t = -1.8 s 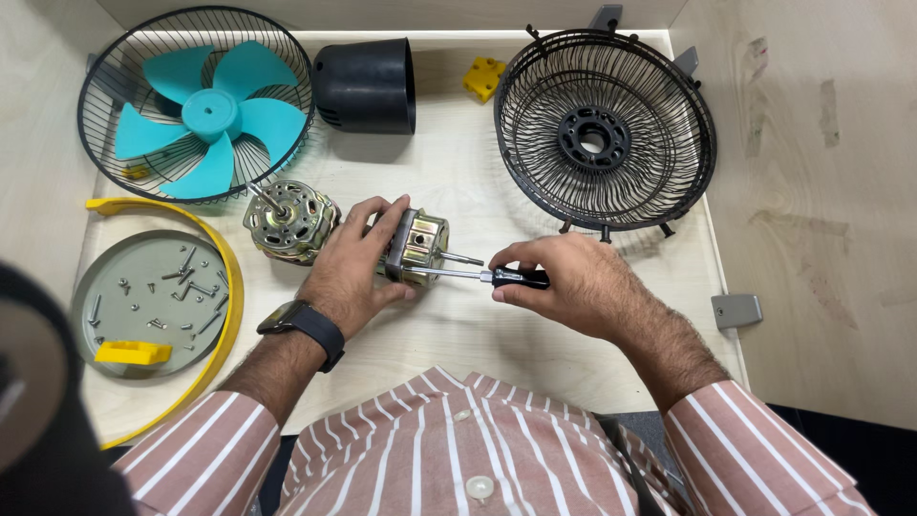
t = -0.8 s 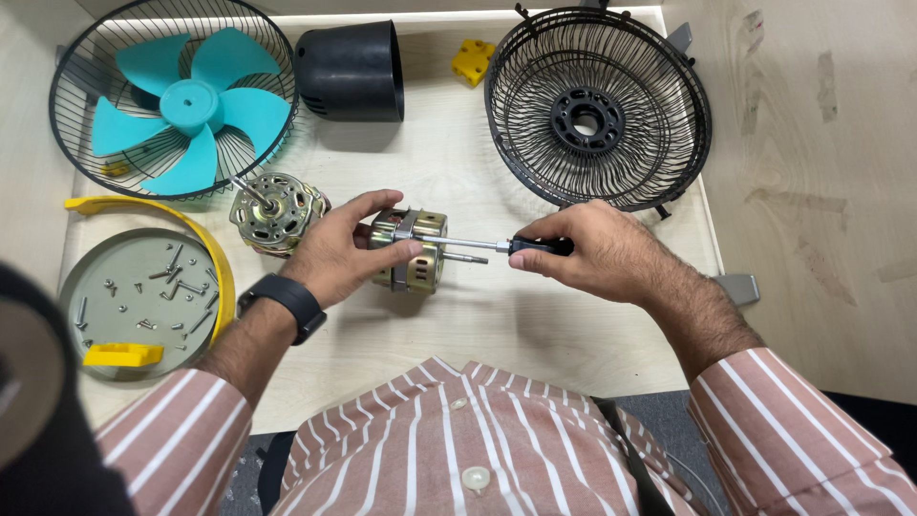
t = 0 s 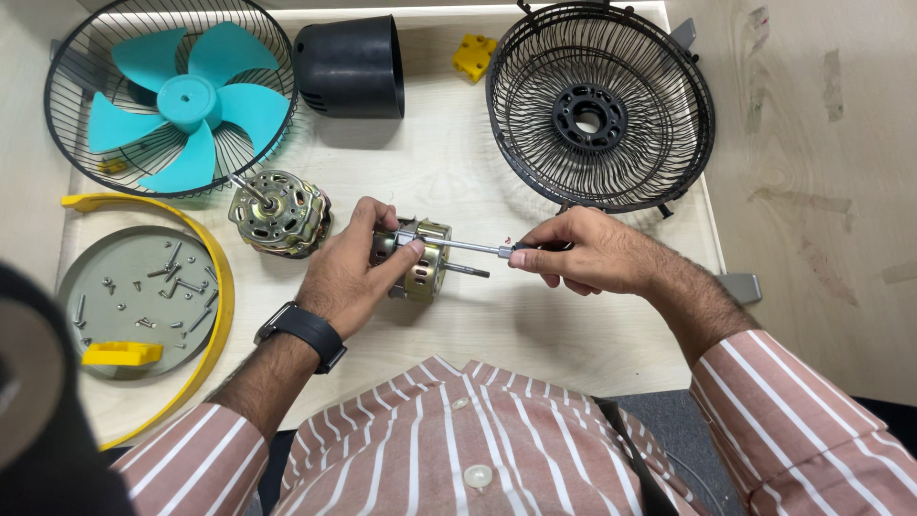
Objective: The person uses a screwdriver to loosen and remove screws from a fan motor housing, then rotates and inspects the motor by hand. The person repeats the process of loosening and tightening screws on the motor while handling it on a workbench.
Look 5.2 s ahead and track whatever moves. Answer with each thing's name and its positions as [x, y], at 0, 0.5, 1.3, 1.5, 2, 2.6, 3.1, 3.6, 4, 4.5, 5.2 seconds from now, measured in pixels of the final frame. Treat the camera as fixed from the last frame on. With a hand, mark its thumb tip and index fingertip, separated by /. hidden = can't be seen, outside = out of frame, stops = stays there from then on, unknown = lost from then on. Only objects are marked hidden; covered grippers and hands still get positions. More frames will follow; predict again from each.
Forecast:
brass-coloured fan motor with grey band: [413, 258] [411, 271] [407, 276] stops
left hand: [419, 242]/[393, 229] [434, 258]/[402, 230] [430, 266]/[404, 244] stops
right hand: [515, 256]/[523, 267] [517, 250]/[525, 286] [511, 261]/[522, 259] [508, 264]/[522, 258] [518, 272]/[525, 260] [517, 260]/[534, 258] [524, 243]/[548, 266] [522, 252]/[541, 279] [522, 243]/[543, 253] [528, 265]/[544, 247] [531, 257]/[546, 263]

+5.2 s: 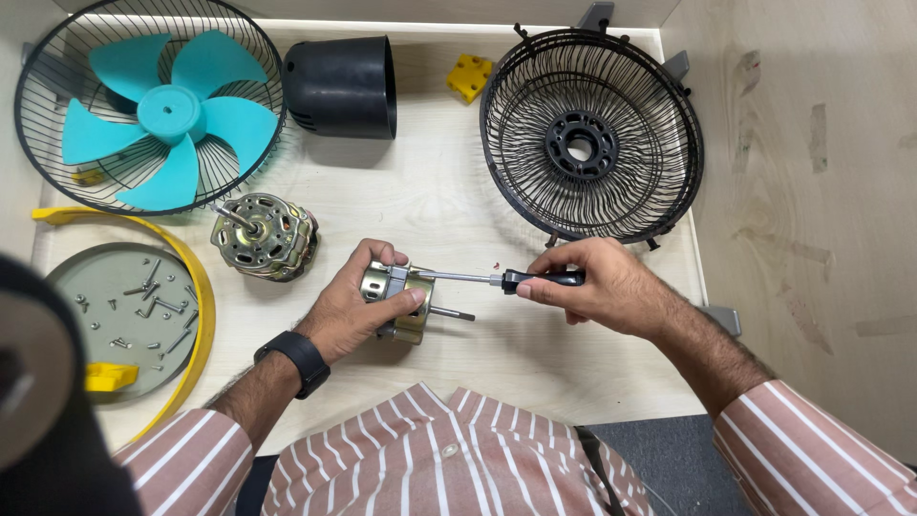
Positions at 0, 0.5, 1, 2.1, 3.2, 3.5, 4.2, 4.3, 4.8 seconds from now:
right hand: [523, 286]/[537, 291] [520, 302]/[529, 300] [523, 275]/[530, 292] [517, 285]/[532, 307] [521, 286]/[531, 315] [505, 300]/[521, 291] [529, 266]/[543, 311] [526, 278]/[541, 313] [530, 268]/[538, 311]

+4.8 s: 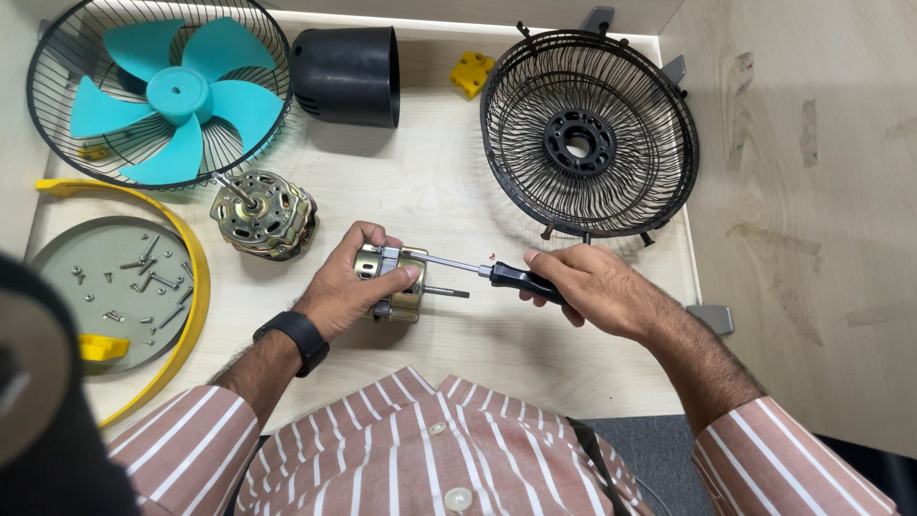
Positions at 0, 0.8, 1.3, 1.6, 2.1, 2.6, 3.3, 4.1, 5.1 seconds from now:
right hand: [531, 255]/[537, 299] [530, 250]/[531, 296] [510, 274]/[527, 271] [523, 268]/[537, 284] [525, 261]/[533, 295] [524, 248]/[534, 279] [501, 281]/[524, 279] [495, 286]/[518, 271] [498, 256]/[517, 283]

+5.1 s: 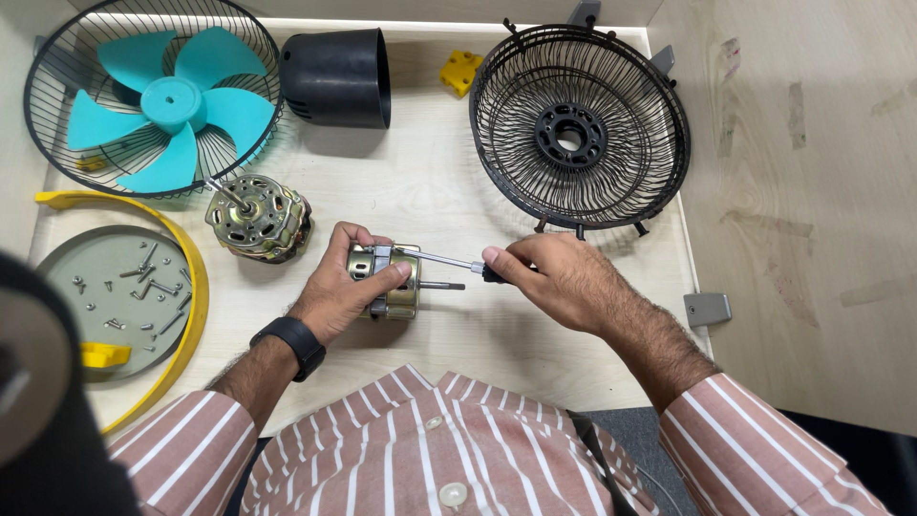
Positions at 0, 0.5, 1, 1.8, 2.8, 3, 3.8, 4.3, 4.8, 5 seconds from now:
right hand: [491, 255]/[512, 281] [487, 277]/[515, 271] [494, 285]/[523, 282] [490, 258]/[507, 286] [494, 289]/[515, 273] [485, 283]/[505, 266] [493, 252]/[518, 288] [497, 252]/[516, 289] [486, 264]/[513, 273] [481, 259]/[503, 265]

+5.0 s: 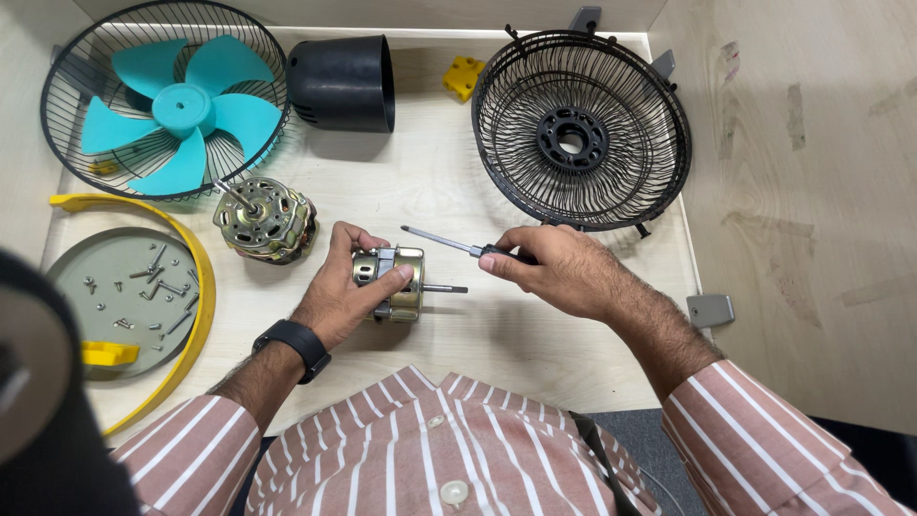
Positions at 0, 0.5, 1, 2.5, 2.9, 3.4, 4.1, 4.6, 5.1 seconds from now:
black-handled screwdriver: [474, 251] [419, 219] [400, 227] [408, 225] [413, 224] [417, 224] stops
left hand: [406, 268]/[373, 248] [406, 269]/[372, 247] [404, 274]/[369, 248] [369, 235]/[384, 251] [367, 243]/[387, 241] [359, 242]/[384, 239] [363, 242]/[388, 246] [371, 238]/[390, 252] [371, 238]/[388, 262]
right hand: [483, 258]/[505, 264] [405, 252]/[421, 261] [394, 264]/[410, 271] [391, 260]/[411, 267] [394, 257]/[414, 263] [398, 258]/[415, 265] [395, 258]/[414, 263] [395, 260]/[415, 266] [397, 264]/[411, 270]

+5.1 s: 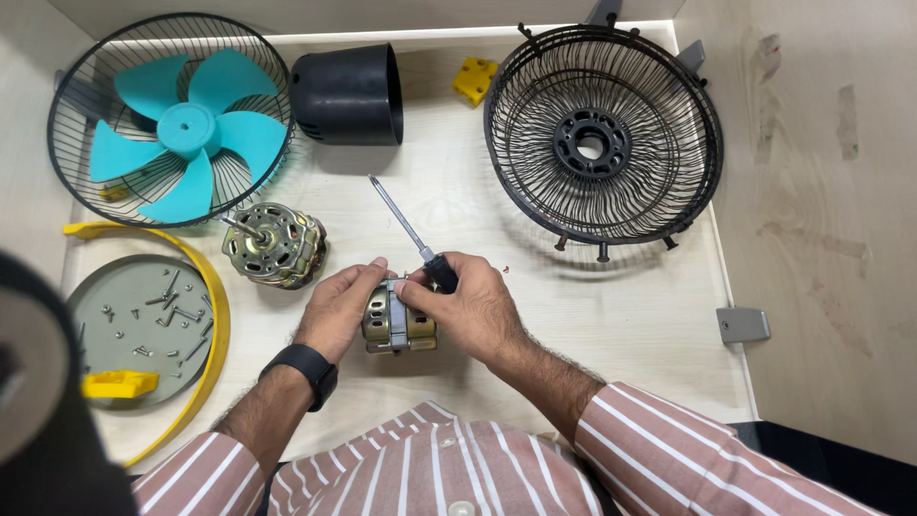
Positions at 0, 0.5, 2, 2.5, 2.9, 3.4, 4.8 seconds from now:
small metal nut: hidden hidden [386, 280] [366, 264] [308, 283] [181, 329] hidden
left hand: [378, 263]/[396, 284] [372, 280]/[397, 276] [380, 282]/[387, 277] [375, 264]/[375, 275] [308, 292]/[307, 294] [173, 334]/[173, 321] [409, 307]/[375, 279]

